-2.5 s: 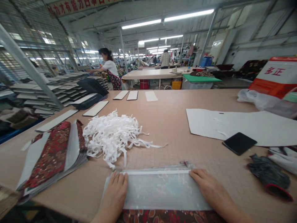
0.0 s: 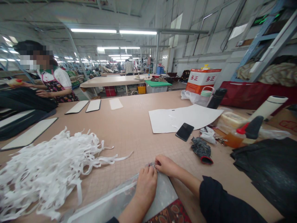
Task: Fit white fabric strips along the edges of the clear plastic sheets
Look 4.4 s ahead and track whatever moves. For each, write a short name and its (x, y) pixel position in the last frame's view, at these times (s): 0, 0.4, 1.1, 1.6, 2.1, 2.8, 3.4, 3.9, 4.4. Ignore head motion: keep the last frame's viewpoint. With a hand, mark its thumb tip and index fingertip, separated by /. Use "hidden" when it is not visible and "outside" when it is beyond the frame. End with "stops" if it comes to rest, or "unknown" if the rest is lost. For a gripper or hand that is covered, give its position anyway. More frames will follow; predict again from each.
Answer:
red patterned fabric piece with translucent sheet edge: (135, 203) (133, 203) (132, 207) (131, 216) outside outside outside outside outside
white fabric strip: (118, 191) (119, 191) (113, 195) (91, 209) (80, 216) (102, 207) hidden hidden hidden
left hand: (153, 176)/(156, 169) (152, 176)/(156, 170) (148, 180)/(150, 178) (121, 194)/(124, 196) (117, 203)/(118, 203) (91, 213)/(95, 210) (100, 209)/(101, 210) (91, 213)/(89, 219) (82, 218)/(85, 215)
right hand: (158, 166)/(156, 166) (156, 165)/(155, 164) (156, 175)/(150, 176) (156, 179)/(151, 179) (141, 192)/(138, 192) (113, 197)/(111, 201) (110, 203)/(110, 206) (148, 186)/(145, 189) (97, 209)/(97, 212)

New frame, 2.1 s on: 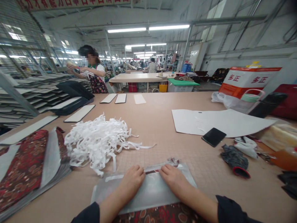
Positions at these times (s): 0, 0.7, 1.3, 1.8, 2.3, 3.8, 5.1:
red patterned fabric piece with translucent sheet edge: (148, 196) (141, 200) (140, 201) (144, 200) (140, 204) stops
white fabric strip: (117, 177) (131, 177) hidden hidden hidden hidden hidden
left hand: (143, 178)/(143, 178) (124, 178)/(126, 177) (130, 178)/(130, 179) (124, 178)/(123, 181) (118, 179)/(119, 178) (111, 193)/(114, 188) (116, 184)/(113, 187)
right hand: (164, 176)/(161, 176) (140, 173)/(138, 175) (137, 176)/(137, 179) (170, 174)/(167, 176) (127, 177)/(127, 179) (121, 179)/(119, 181) (121, 183)/(121, 185)

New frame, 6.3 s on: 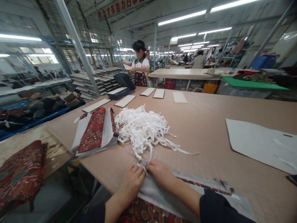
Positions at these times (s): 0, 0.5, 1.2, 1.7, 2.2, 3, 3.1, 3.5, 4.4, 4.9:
red patterned fabric piece with translucent sheet edge: (174, 201) (172, 202) (174, 207) (169, 203) (168, 200) (168, 199) (169, 199) (169, 203) (190, 212) (186, 212)
left hand: (143, 176)/(147, 173) (143, 176)/(146, 174) (141, 174)/(145, 172) (140, 172)/(143, 168) (142, 173)/(146, 169) (143, 174)/(147, 170) (144, 174)/(147, 170) (144, 172)/(146, 171) (155, 214)/(149, 215) (167, 191)/(169, 186)
right hand: (149, 170)/(148, 173) (146, 172)/(147, 173) (157, 171)/(155, 171) (150, 164)/(145, 163) (147, 162)/(143, 165) (147, 161)/(144, 161) (147, 161)/(144, 161) (152, 168)/(149, 169) (211, 214)/(201, 205) (191, 184)/(189, 185)

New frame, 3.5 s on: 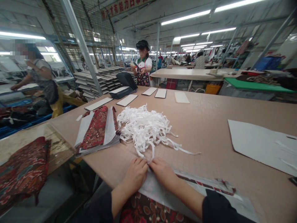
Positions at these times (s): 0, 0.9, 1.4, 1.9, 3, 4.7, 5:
red patterned fabric piece with translucent sheet edge: (172, 199) (188, 205) (185, 206) (187, 204) (185, 192) stops
white fabric strip: hidden hidden hidden hidden (173, 142) (244, 136) (204, 145)
left hand: (145, 171)/(148, 170) (156, 212)/(150, 213) (168, 190)/(171, 185) (174, 183)/(175, 174) (157, 147)/(160, 138) (140, 135)/(135, 125) (167, 134)/(168, 130)
right hand: (153, 167)/(151, 168) (212, 212)/(202, 204) (192, 183)/(190, 185) (192, 182)/(189, 184) (192, 151)/(192, 152) (260, 127)/(258, 134) (213, 134)/(203, 126)

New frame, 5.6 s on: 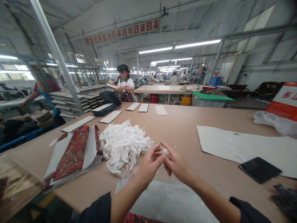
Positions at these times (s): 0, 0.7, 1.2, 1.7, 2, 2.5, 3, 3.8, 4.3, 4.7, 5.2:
red patterned fabric piece with translucent sheet edge: (165, 203) (165, 203) (165, 203) (165, 203) (165, 203) (161, 197) (167, 199) (179, 196) (190, 200) (191, 203) (170, 198)
white fabric strip: (165, 152) (166, 187) (165, 185) (165, 186) (164, 185) (166, 185) (165, 184) (160, 181) stops
left hand: (168, 158)/(167, 154) (131, 184)/(129, 188) (130, 181)/(133, 182) (129, 182)/(130, 180) (129, 182)/(131, 180) (132, 188)/(142, 180) (139, 190)/(146, 184) (166, 190)/(171, 188) (173, 191)/(181, 186) (175, 194)/(181, 186) (176, 195)/(178, 187)
right hand: (160, 156)/(161, 143) (197, 186)/(198, 187) (199, 188)/(200, 190) (200, 189)/(201, 190) (199, 189)/(200, 191) (199, 188)/(200, 191) (199, 188)/(198, 190) (203, 188)/(201, 188) (210, 190)/(207, 186) (212, 190)/(208, 186) (192, 198)/(183, 192)

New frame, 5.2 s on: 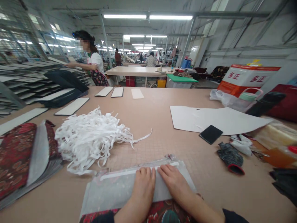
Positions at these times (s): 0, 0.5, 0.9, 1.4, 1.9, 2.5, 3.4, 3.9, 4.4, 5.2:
red patterned fabric piece with translucent sheet edge: (144, 195) (144, 197) (150, 191) (153, 189) (159, 186) (155, 185) (154, 184) (154, 186) (155, 185) (158, 188)
white fabric strip: (137, 170) (146, 172) (143, 169) (146, 169) (141, 168) (140, 169) (139, 169) (138, 170) (138, 168) (131, 170)
left hand: (152, 178)/(155, 169) (103, 194)/(113, 180) (101, 189)/(111, 179) (117, 175)/(121, 172) (176, 164)/(175, 158) (176, 163)/(176, 163) (176, 165)/(179, 162) (176, 165)/(178, 164) (171, 162)/(173, 162) (158, 169)/(159, 171)
right hand: (167, 177)/(158, 173) (185, 176)/(175, 172) (185, 169)/(176, 167) (185, 167)/(183, 168) (186, 166)/(187, 166) (182, 161)/(178, 155) (180, 158)/(180, 159) (179, 157)/(178, 157) (182, 161)/(175, 161) (179, 170)/(172, 167)

